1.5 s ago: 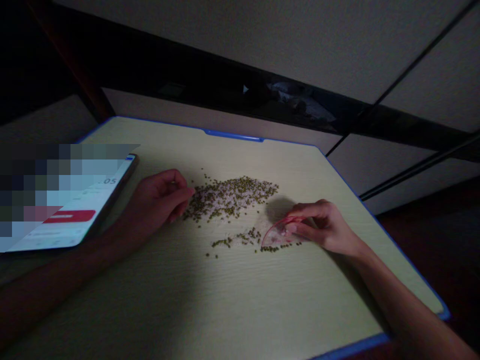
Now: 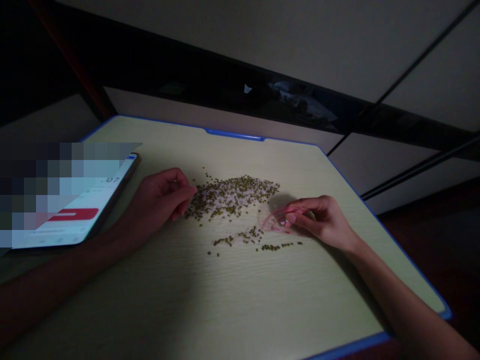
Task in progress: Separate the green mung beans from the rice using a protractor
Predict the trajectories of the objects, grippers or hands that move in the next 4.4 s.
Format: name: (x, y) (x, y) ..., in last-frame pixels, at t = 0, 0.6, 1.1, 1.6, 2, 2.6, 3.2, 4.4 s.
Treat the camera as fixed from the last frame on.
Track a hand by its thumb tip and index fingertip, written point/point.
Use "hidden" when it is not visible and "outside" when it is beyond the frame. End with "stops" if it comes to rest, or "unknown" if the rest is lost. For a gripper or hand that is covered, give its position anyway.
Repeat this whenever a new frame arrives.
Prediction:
clear pink protractor: (279, 222) (278, 226) (281, 234) (279, 231) (278, 236) (280, 229) stops
left hand: (198, 189)/(185, 197) (198, 189)/(186, 197) (198, 190)/(186, 197) (197, 191)/(185, 196) (197, 190)/(185, 196) (197, 191)/(186, 197) (199, 191)/(186, 197) (185, 176)/(169, 212)
right hand: (285, 218)/(281, 222) (285, 222)/(279, 224) (285, 230)/(281, 234) (284, 227)/(278, 230) (282, 232)/(277, 235) (286, 223)/(280, 227) (285, 224)/(281, 230) (285, 220)/(281, 227)

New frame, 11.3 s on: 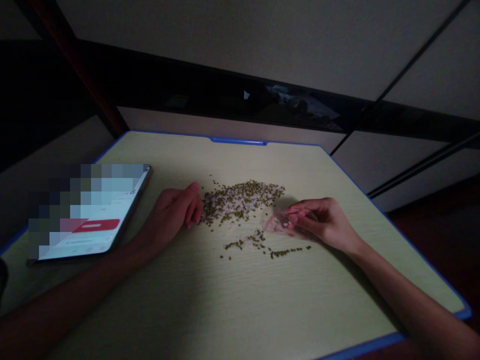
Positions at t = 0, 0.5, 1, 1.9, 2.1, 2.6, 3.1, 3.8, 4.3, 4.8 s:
clear pink protractor: (282, 224) (282, 227) (282, 229) (287, 238) (287, 241) (286, 241) (285, 249) (283, 232) (277, 221) (284, 225)
small bunch of green mung beans: (285, 252) (285, 252) (285, 252) (285, 252) (286, 253) (286, 255) (287, 261) stops
right hand: (287, 220)/(285, 224) (289, 222)/(283, 225) (287, 225)/(285, 231) (291, 232)/(287, 237) (292, 234)/(288, 239) (289, 234)/(285, 238) (287, 240)/(282, 244) (291, 226)/(284, 229) (283, 218)/(279, 219) (290, 222)/(283, 224)

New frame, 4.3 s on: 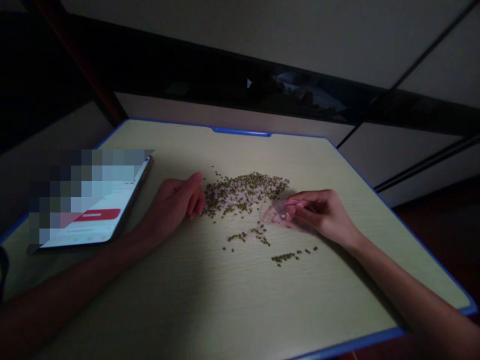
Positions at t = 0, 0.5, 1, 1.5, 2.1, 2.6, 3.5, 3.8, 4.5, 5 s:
clear pink protractor: (281, 214) (287, 218) (289, 229) (288, 223) (285, 224) (284, 221) (283, 222) (284, 224) (285, 227) (281, 223)
right hand: (286, 211)/(282, 212) (294, 215)/(287, 217) (295, 223)/(289, 224) (293, 217)/(287, 219) (291, 220)/(286, 223) (290, 216)/(285, 219) (289, 217)/(284, 220) (290, 220)/(285, 223) (291, 222)/(286, 224) (286, 218)/(284, 225)

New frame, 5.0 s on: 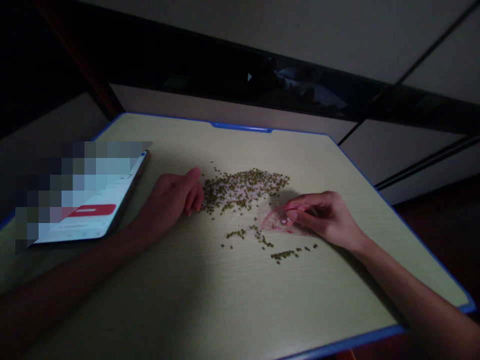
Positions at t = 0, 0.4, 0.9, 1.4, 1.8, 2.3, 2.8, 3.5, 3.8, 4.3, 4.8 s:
clear pink protractor: (281, 220) (278, 218) (281, 220) (283, 225) (281, 227) (278, 230) (274, 258) (307, 289) (335, 224) (320, 258) (307, 262)
small bunch of green mung beans: (289, 253) (289, 253) (289, 253) (289, 253) (289, 253) (289, 253) (281, 265) (308, 299) (309, 289) (311, 292) (308, 305)
right hand: (286, 215)/(283, 222) (284, 215)/(279, 219) (286, 216)/(281, 219) (288, 221)/(285, 228) (286, 223)/(280, 228) (284, 225)/(280, 231) (280, 248)/(271, 251) (315, 274)/(309, 280) (348, 218)/(345, 218) (327, 250)/(323, 254) (317, 257)/(312, 261)

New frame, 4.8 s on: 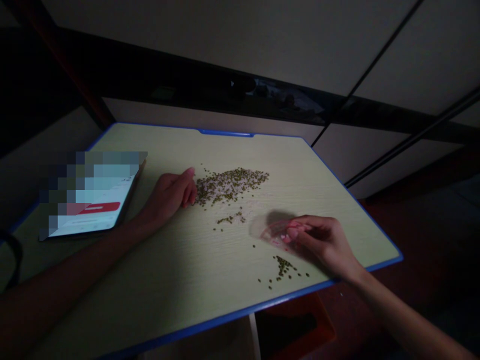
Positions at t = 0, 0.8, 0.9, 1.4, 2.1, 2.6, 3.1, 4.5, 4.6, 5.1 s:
clear pink protractor: (281, 237) (261, 211) (258, 212) (255, 206) (258, 208) (260, 212) (252, 208) (261, 216) stops
right hand: (287, 231)/(285, 237) (262, 206)/(266, 211) (262, 209)/(265, 214) (258, 200)/(257, 204) (262, 204)/(261, 207) (265, 209)/(267, 213) (257, 202)/(257, 206) (266, 209)/(263, 213) (266, 211)/(264, 216) (266, 213)/(264, 217)

